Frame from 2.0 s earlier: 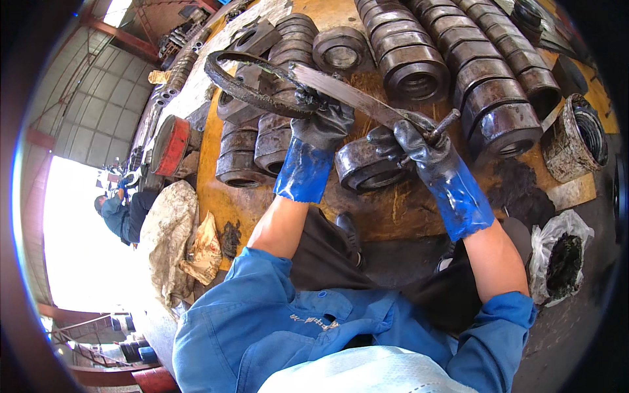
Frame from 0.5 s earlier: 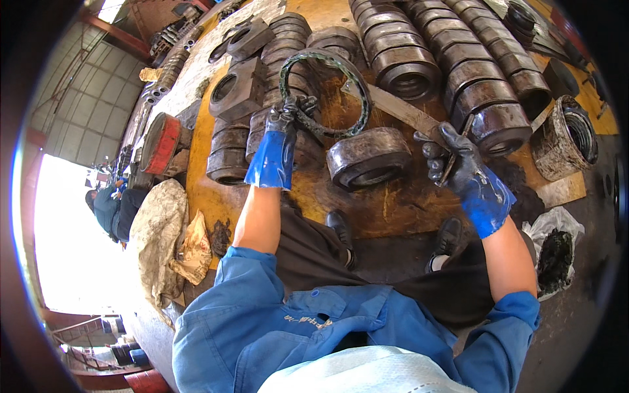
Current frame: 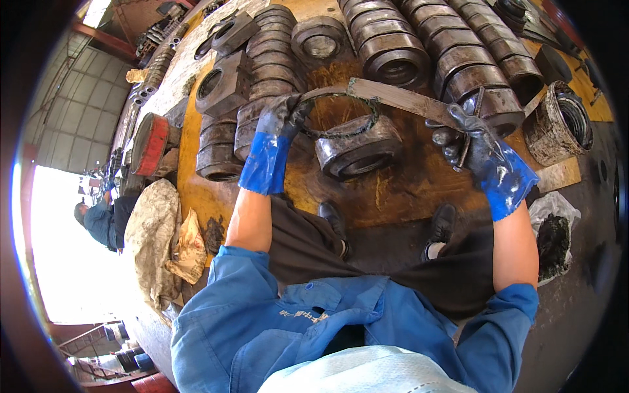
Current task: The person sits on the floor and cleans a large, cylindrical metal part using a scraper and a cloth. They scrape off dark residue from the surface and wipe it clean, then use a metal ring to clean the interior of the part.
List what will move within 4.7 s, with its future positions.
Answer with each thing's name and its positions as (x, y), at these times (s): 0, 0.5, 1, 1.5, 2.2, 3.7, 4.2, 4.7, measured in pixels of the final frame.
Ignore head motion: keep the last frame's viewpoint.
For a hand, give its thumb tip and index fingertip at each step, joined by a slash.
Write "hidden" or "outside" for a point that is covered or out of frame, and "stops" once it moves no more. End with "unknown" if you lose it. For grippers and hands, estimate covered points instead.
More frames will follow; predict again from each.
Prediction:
thin greasy metal ring: (336, 113) (340, 122) (346, 130) (346, 135) (338, 115) (317, 60) (332, 48) (328, 58)
flat metal scraper: (411, 103) (387, 116) (388, 124) (389, 126) (409, 105) (399, 107) (433, 107) (565, 129)
left hand: (310, 105)/(303, 99) (324, 105)/(321, 110) (331, 113)/(330, 116) (336, 116)/(334, 120) (326, 103)/(326, 109) (312, 80)/(317, 76) (328, 70)/(333, 65) (307, 76)/(313, 68)
right hand: (457, 113)/(441, 117) (431, 149)/(419, 123) (435, 152)/(409, 130) (434, 149)/(407, 128) (435, 127)/(428, 113) (426, 121)/(417, 122) (465, 123)/(454, 123) (581, 159)/(573, 154)

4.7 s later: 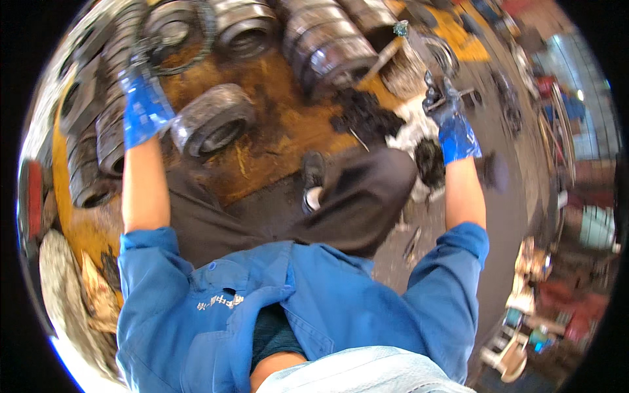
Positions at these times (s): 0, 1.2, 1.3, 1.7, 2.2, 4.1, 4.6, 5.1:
thin greasy metal ring: (175, 35) (176, 50) (175, 51) (182, 47) (181, 35) (219, 59) (234, 44) (216, 76)
flat metal scraper: (423, 57) (410, 190) (410, 191) (424, 206) (434, 166) (267, 54) (264, 52) (234, 77)
left hand: (154, 58)/(160, 50) (143, 75)/(151, 59) (141, 75)/(151, 57) (144, 73)/(154, 58) (149, 49)/(158, 41) (199, 71)/(199, 66) (207, 71)/(204, 61) (203, 66)/(194, 63)
right hand: (444, 79)/(433, 77) (403, 214)/(406, 211) (408, 212)/(411, 208) (413, 219)/(409, 214) (437, 193)/(432, 182) (289, 69)/(275, 73) (279, 75)/(267, 75) (259, 95)/(251, 86)

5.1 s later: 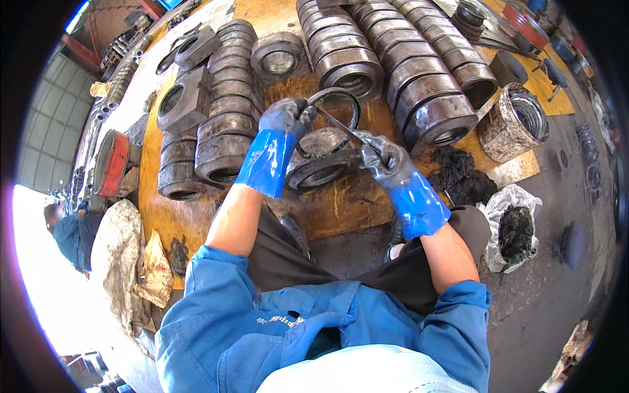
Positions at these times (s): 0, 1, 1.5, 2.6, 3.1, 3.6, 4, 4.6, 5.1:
thin greasy metal ring: (326, 123) (313, 130) (304, 105) (273, 60) (272, 52) (261, 53) (265, 60) (272, 76) (280, 79)
flat metal scraper: (344, 130) (358, 127) (372, 118) (335, 118) (325, 119) (329, 111) (386, 76) (532, 209) (496, 254)
left hand: (314, 111)/(305, 105) (296, 119)/(293, 116) (282, 102)/(285, 102) (257, 92)/(263, 84) (252, 87)/(258, 76) (232, 90)/(243, 79) (244, 89)/(249, 82) (260, 108)/(264, 90) (259, 118)/(263, 103)
right hand: (366, 151)/(359, 141) (388, 155)/(376, 135) (389, 138)/(385, 132) (361, 136)/(354, 135) (353, 136)/(344, 136) (371, 130)/(355, 130) (425, 112)/(396, 111) (537, 222)/(528, 215) (480, 276)/(487, 270)

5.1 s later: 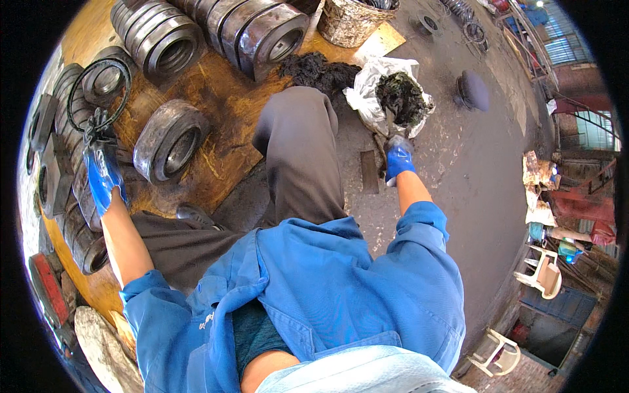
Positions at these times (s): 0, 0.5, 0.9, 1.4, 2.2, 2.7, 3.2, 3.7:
thin greasy metal ring: (98, 95) (103, 91) (98, 93) (110, 99) (132, 113) (116, 97) (95, 86) (105, 86)
flat metal scraper: (391, 125) (402, 153) (411, 88) (145, 72) (149, 90) (177, 82) (155, 109) (177, 72)
left hand: (97, 140)/(96, 126) (101, 142)/(102, 128) (98, 144)/(98, 127) (101, 136)/(105, 126) (119, 122)/(122, 123) (109, 122)/(112, 118) (92, 123)/(93, 111) (97, 121)/(102, 111)
right hand: (387, 152)/(391, 143) (398, 159)/(401, 156) (408, 108)/(414, 97) (194, 90)/(170, 73) (196, 89)/(167, 88) (197, 88)/(195, 88) (187, 102)/(178, 108) (202, 62)/(191, 74)

